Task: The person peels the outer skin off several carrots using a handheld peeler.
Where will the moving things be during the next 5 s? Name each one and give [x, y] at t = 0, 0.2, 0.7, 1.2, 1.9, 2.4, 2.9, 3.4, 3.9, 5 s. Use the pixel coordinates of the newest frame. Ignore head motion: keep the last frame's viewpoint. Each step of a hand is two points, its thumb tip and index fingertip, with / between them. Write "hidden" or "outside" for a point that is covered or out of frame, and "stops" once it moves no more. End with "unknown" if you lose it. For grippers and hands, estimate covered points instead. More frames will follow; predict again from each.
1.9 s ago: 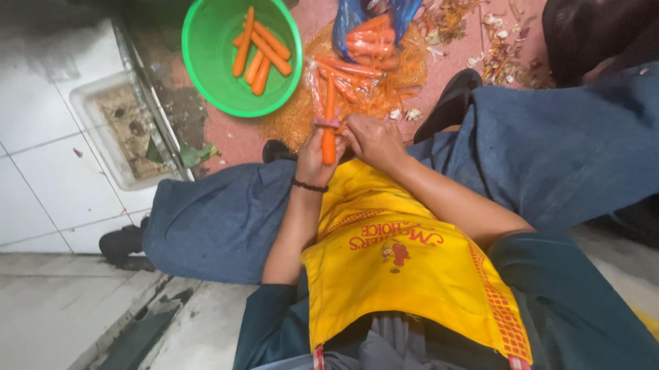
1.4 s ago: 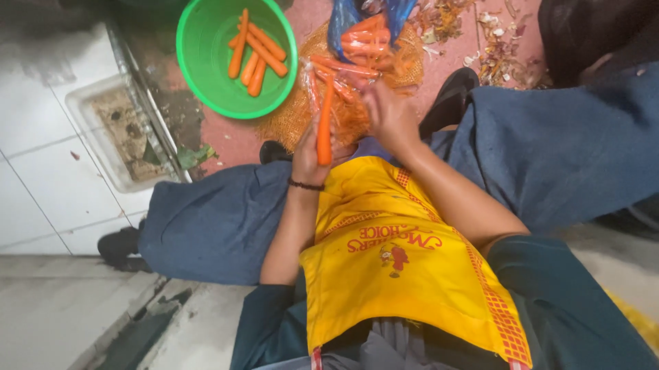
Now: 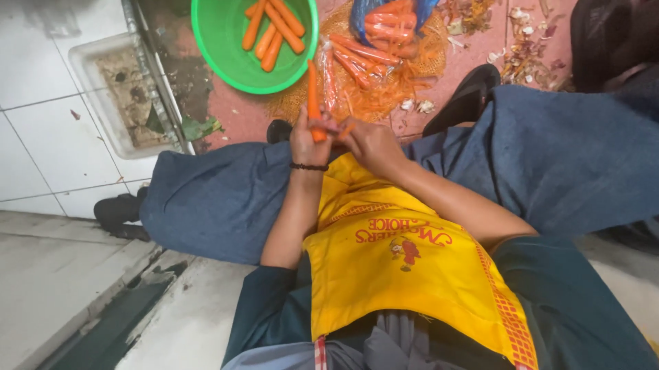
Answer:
pink handheld peeler: [326, 126] [325, 134] [390, 47] [321, 135] [384, 57] [325, 132] [392, 50] [324, 136] [395, 52] [351, 86]
slender carrot: [314, 101] [310, 101] [354, 109] [304, 100] [333, 102] [309, 98] [343, 110] [304, 98] [346, 113] [320, 101]
left hand: [301, 105]/[319, 107] [296, 106]/[312, 103] [339, 114]/[353, 99] [292, 107]/[306, 103] [320, 109]/[330, 93] [298, 106]/[308, 97] [328, 109]/[342, 98] [296, 105]/[307, 101] [335, 113]/[343, 100] [308, 106]/[320, 99]
right hand: [344, 135]/[346, 129] [340, 143]/[343, 135] [396, 71]/[400, 64] [336, 142]/[343, 136] [397, 72]/[399, 64] [337, 140]/[343, 132] [405, 68]/[408, 61] [341, 144]/[345, 136] [397, 72]/[402, 70] [370, 100]/[370, 95]

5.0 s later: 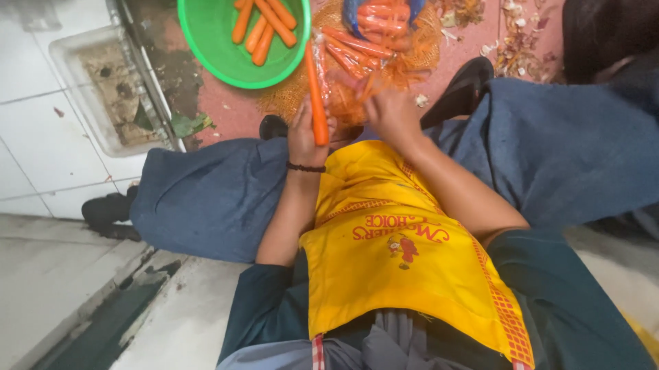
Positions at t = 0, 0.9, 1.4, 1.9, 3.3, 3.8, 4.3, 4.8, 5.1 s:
pink handheld peeler: [348, 81] [375, 66] [318, 135] [356, 70] [318, 122] [335, 90] [318, 120] [344, 81] [349, 78]
slender carrot: [316, 97] [329, 99] [297, 97] [343, 114] [301, 96] [330, 102] [298, 97] [336, 110] [319, 96]
left hand: [304, 101]/[316, 94] [318, 101]/[335, 87] [291, 103]/[299, 94] [333, 111]/[342, 99] [293, 99]/[305, 86] [323, 104]/[338, 98] [289, 99]/[303, 85] [328, 111]/[340, 107] [306, 101]/[321, 93]
right hand: [368, 95]/[367, 90] [386, 76]/[388, 73] [337, 142]/[339, 137] [372, 90]/[370, 82] [341, 133]/[340, 126] [358, 108]/[358, 99] [342, 131]/[340, 126] [367, 99]/[365, 87] [368, 95]/[369, 84]

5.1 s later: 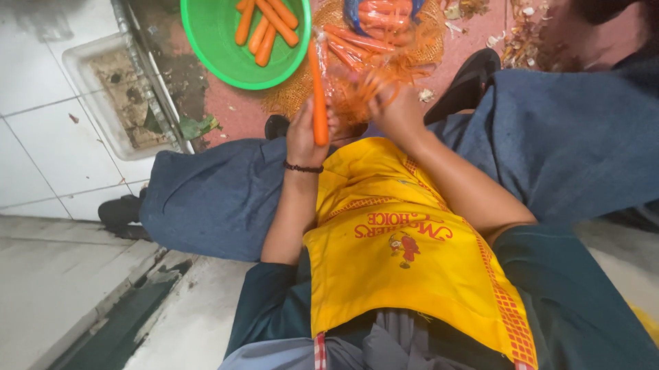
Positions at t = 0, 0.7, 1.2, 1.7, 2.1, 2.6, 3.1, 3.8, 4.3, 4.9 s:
pink handheld peeler: [348, 76] [385, 40] [316, 132] [393, 36] [373, 84] [380, 78] [372, 79] [374, 65] [373, 58] [411, 39]
slender carrot: [319, 95] [344, 106] [303, 92] [340, 108] [254, 40] [264, 27] stops
thick carrot: hidden hidden hidden hidden hidden hidden hidden hidden [364, 112] [372, 100]
left hand: [307, 101]/[321, 91] [334, 109]/[352, 95] [294, 97]/[306, 80] [331, 112]/[346, 96] [258, 34]/[252, 21] [318, 32]/[311, 27] [332, 58]/[320, 31] [347, 54]/[335, 46] [358, 83]/[356, 73] [368, 105]/[370, 82]
right hand: [368, 93]/[369, 82] [389, 64]/[391, 59] [338, 138]/[337, 133] [400, 57]/[406, 45] [386, 93]/[387, 89] [390, 88]/[391, 86] [383, 87]/[383, 87] [376, 77]/[382, 69] [362, 76]/[372, 62] [402, 36]/[398, 46]

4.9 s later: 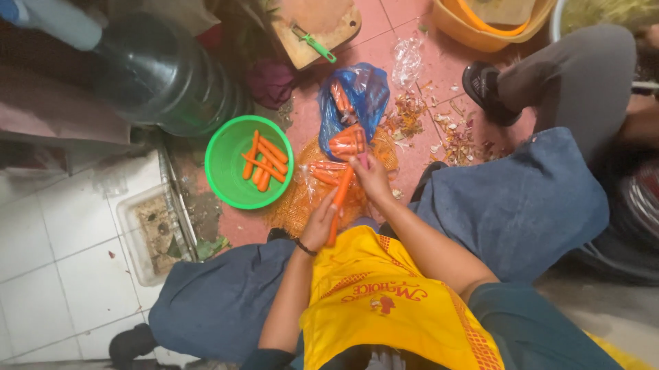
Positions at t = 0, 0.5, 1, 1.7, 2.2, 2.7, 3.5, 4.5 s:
pink handheld peeler: [359, 159] [319, 194] [304, 209] [312, 186] [302, 205] [343, 153] [294, 209] [293, 210]
thick carrot: [339, 203] [303, 188] [297, 191] [309, 189] [301, 185] [328, 198] [290, 188] [287, 192]
left hand: [336, 207]/[335, 191] [301, 191]/[310, 185] [292, 190]/[304, 189] [303, 189]/[312, 188] [296, 189]/[303, 187] [315, 207]/[326, 199] [284, 191]/[287, 182] [279, 195]/[289, 191]
right hand: [352, 158]/[353, 165] [325, 204]/[327, 197] [315, 216]/[316, 209] [321, 195]/[321, 189] [313, 211]/[313, 203] [347, 163]/[348, 158] [306, 214]/[306, 208] [305, 217]/[305, 208]

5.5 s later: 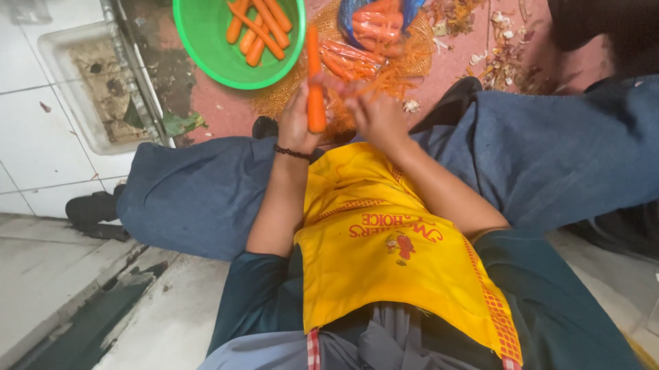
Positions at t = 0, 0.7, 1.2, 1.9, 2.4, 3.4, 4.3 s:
pink handheld peeler: [338, 88] [405, 26] [315, 116] [392, 39] [315, 113] [319, 109] [315, 115]
thick carrot: [315, 79] [351, 96] [297, 80] [334, 83] [297, 78] [307, 75] [298, 72]
left hand: [304, 83]/[320, 73] [335, 100]/[355, 90] [284, 81]/[303, 83] [320, 95]/[335, 90] [285, 82]/[303, 85] [295, 83]/[309, 77] [286, 79]/[302, 77]
right hand: [348, 101]/[350, 91] [400, 55]/[400, 50] [332, 128]/[335, 119] [397, 55]/[397, 50] [334, 125]/[335, 113] [336, 120]/[338, 113] [332, 124]/[334, 116]

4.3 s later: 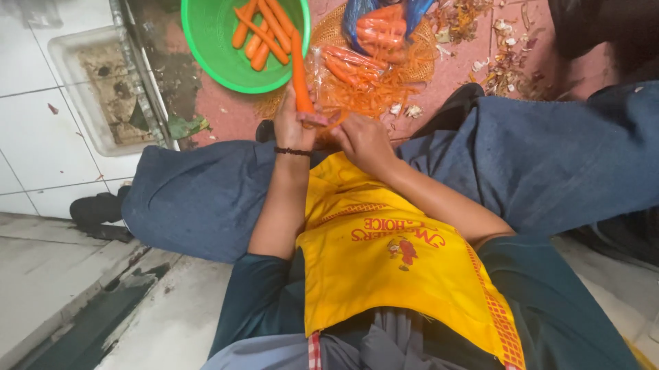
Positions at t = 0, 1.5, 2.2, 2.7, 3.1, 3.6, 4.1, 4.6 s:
pink handheld peeler: [317, 120] [382, 48] [317, 118] [367, 54] [338, 86] [317, 118] [386, 42] [315, 121]
thick carrot: [301, 78] [347, 99] [300, 74] [338, 98] [310, 78] [301, 76] [345, 95] [293, 78]
left hand: [289, 84]/[305, 82] [329, 101]/[345, 90] [290, 86]/[302, 79] [322, 98]/[335, 88] [300, 88]/[315, 90] [290, 87]/[305, 89] [326, 104]/[341, 99] [285, 89]/[298, 89]
right hand: [334, 129]/[336, 121] [391, 75]/[392, 70] [339, 133]/[336, 120] [376, 81]/[378, 73] [351, 106]/[351, 98] [338, 131]/[335, 118] [394, 68]/[399, 64] [340, 135]/[341, 130]

